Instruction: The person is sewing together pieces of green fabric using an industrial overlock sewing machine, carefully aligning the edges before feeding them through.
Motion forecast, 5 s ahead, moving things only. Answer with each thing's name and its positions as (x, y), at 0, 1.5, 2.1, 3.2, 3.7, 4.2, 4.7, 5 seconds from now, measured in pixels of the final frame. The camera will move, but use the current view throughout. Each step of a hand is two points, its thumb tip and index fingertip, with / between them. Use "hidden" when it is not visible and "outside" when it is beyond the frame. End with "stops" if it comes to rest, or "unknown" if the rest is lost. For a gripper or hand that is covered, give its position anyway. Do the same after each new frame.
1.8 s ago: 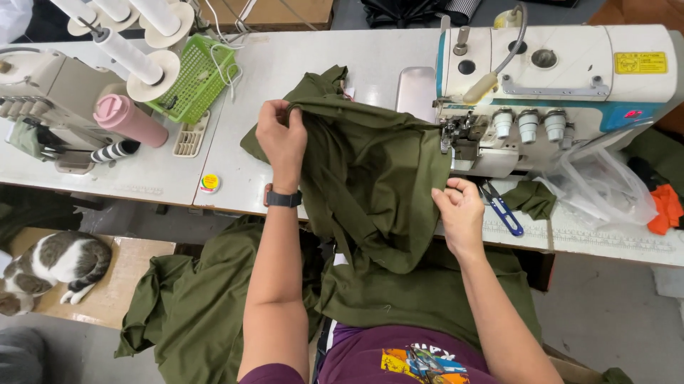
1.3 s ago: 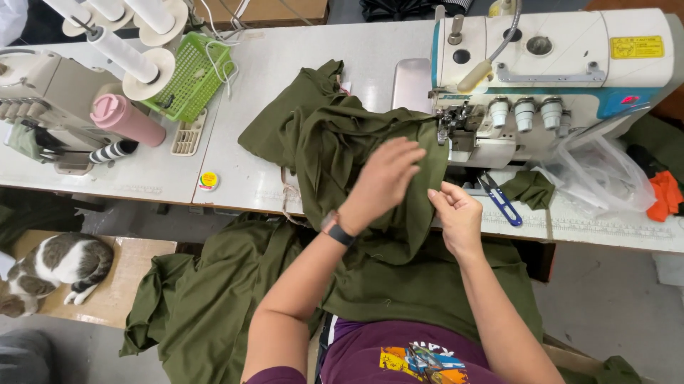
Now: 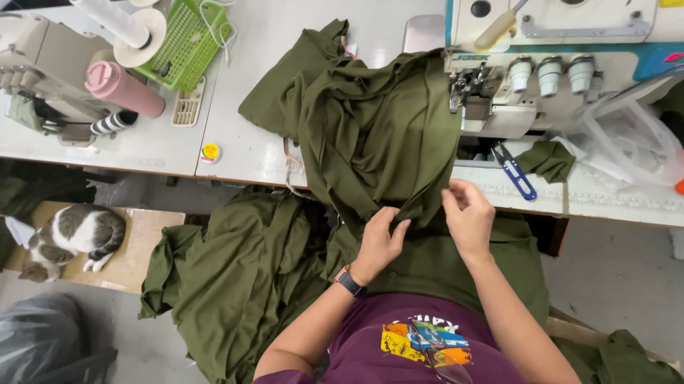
olive green garment with white label: (376, 144) (382, 140) (381, 141) (384, 137) (379, 141) (380, 125) (381, 109) (375, 105)
left hand: (409, 221)/(405, 219) (386, 196)/(386, 196) (404, 228)/(407, 230) (389, 213)/(396, 215) (426, 238)/(424, 239) (434, 177)/(434, 178) (427, 154)/(430, 155) (428, 144)/(429, 148)
right hand: (447, 192)/(450, 184) (423, 192)/(421, 190) (426, 179)/(421, 174) (448, 174)/(454, 168) (457, 167)/(453, 161) (448, 179)/(445, 175) (440, 156)/(443, 158) (443, 153)/(446, 156)

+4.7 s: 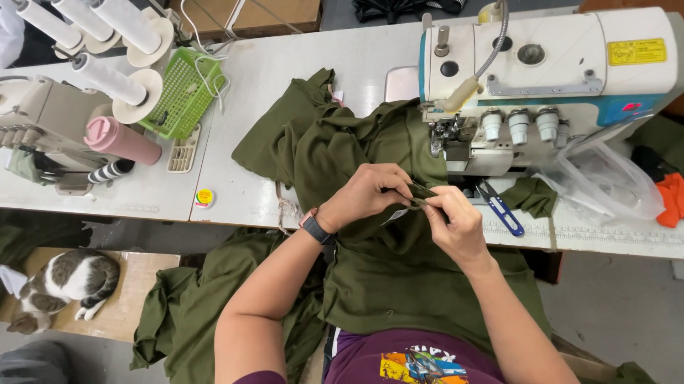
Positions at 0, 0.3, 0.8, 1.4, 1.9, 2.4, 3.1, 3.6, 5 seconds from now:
olive green garment with white label: (363, 160) (358, 156) (359, 156) (361, 162) (359, 179) (377, 211) (333, 108) (287, 148) (370, 188)
left hand: (409, 201)/(412, 202) (410, 191)/(411, 195) (415, 196)/(414, 195) (416, 205)/(413, 209) (408, 229)/(414, 226) (357, 210)/(365, 195) outside (134, 21)/(135, 31) (374, 176)/(378, 173)
right hand: (422, 201)/(426, 203) (425, 198)/(428, 201) (428, 199)/(430, 202) (431, 209)/(432, 213) (422, 229)/(420, 228) (404, 261)/(412, 241) (352, 188)/(346, 179) (375, 162)/(387, 147) (409, 252)/(404, 254)

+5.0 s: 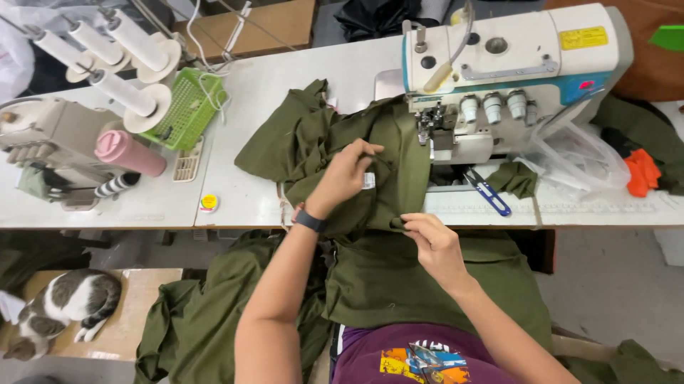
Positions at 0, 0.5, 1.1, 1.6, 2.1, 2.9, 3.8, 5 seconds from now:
olive green garment with white label: (369, 171) (375, 167) (366, 148) (338, 139) (359, 154) (372, 182) (368, 166) (361, 155)
left hand: (371, 160)/(375, 156) (375, 147)/(379, 146) (370, 104)/(378, 100) (311, 70)/(314, 73) (371, 234)/(380, 232) (401, 298)/(399, 305) (409, 232)/(409, 232) (425, 152)/(420, 154)
right hand: (408, 227)/(404, 228) (415, 234)/(411, 237) (419, 175)/(414, 176) (419, 149)/(414, 142) (435, 152)/(434, 144) (424, 194)/(418, 189) (431, 180)/(429, 171) (416, 178)/(412, 160)

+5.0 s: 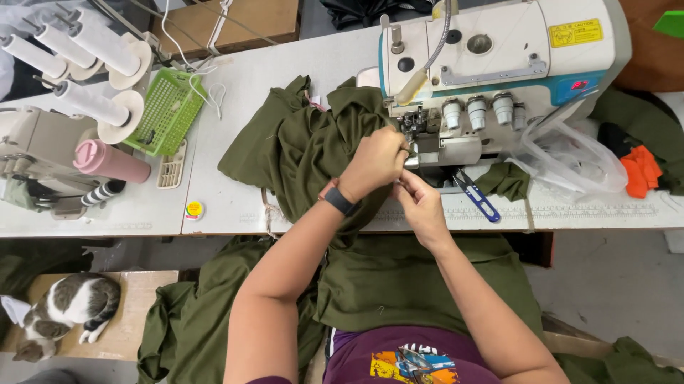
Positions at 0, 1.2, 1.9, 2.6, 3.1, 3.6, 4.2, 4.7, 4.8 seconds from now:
left hand: (404, 154)/(400, 155) (404, 168)/(408, 153) (399, 161)/(406, 148) (398, 166)/(407, 147) (390, 199)/(384, 182) (397, 221)/(393, 229) (389, 178)/(389, 170) (365, 153)/(377, 142) (364, 154)/(378, 147)
right hand: (394, 183)/(389, 164) (426, 189)/(421, 178) (424, 193)/(419, 182) (423, 193)/(418, 183) (420, 196)/(415, 187) (389, 190)/(385, 187) (412, 182)/(413, 174) (409, 187)/(410, 181) (407, 191)/(410, 185)

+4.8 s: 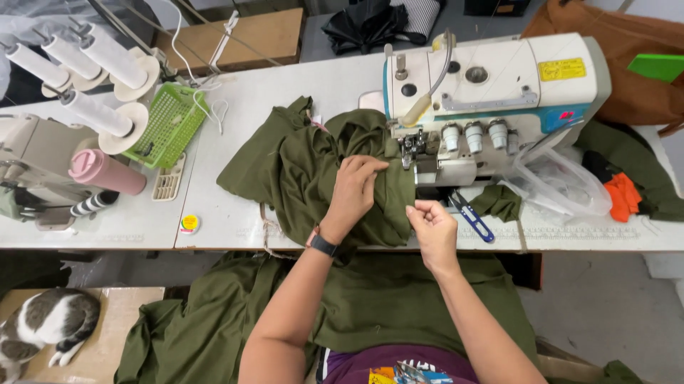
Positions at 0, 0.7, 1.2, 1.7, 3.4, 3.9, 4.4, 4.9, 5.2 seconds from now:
olive green garment with white label: (342, 179) (349, 184) (347, 182) (357, 196) (279, 117) (272, 118) (250, 136) (204, 163) (193, 172)
left hand: (373, 172)/(386, 165) (299, 158)/(291, 169) (304, 167)/(299, 169) (304, 194)/(311, 190) unknown
right hand: (411, 209)/(414, 204) (402, 218)/(405, 219) (369, 226)/(373, 218) (430, 237)/(422, 226) (352, 205)/(342, 198) (354, 190)/(352, 187) (328, 175)/(321, 164) (326, 176)/(330, 176) (321, 174)/(321, 175)

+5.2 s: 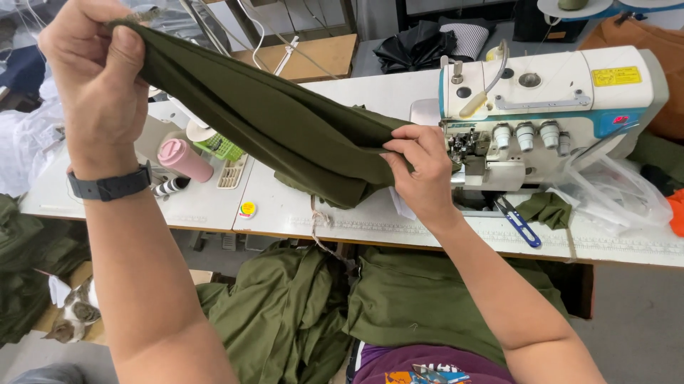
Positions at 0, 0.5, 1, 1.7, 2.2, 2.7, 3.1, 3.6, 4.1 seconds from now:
olive green garment with white label: (294, 128) (295, 135) (297, 140) (298, 142) (298, 144) (290, 153) (307, 160) (389, 215) (393, 213)
left hand: (128, 32)/(136, 30) (131, 50)/(136, 43) (133, 57)/(138, 53) (132, 67)/(136, 63) (136, 81)/(140, 77) (125, 104)/(135, 99) (150, 104)/(155, 99) (419, 182)/(420, 182) (432, 192)/(433, 193)
right hand: (385, 148)/(386, 146) (382, 147)/(382, 148) (371, 157)/(375, 156) (378, 152)/(385, 161) (382, 155)/(390, 161) (378, 147)/(377, 150) (381, 175)/(378, 183) (428, 280)/(423, 279) (431, 285)/(428, 290)

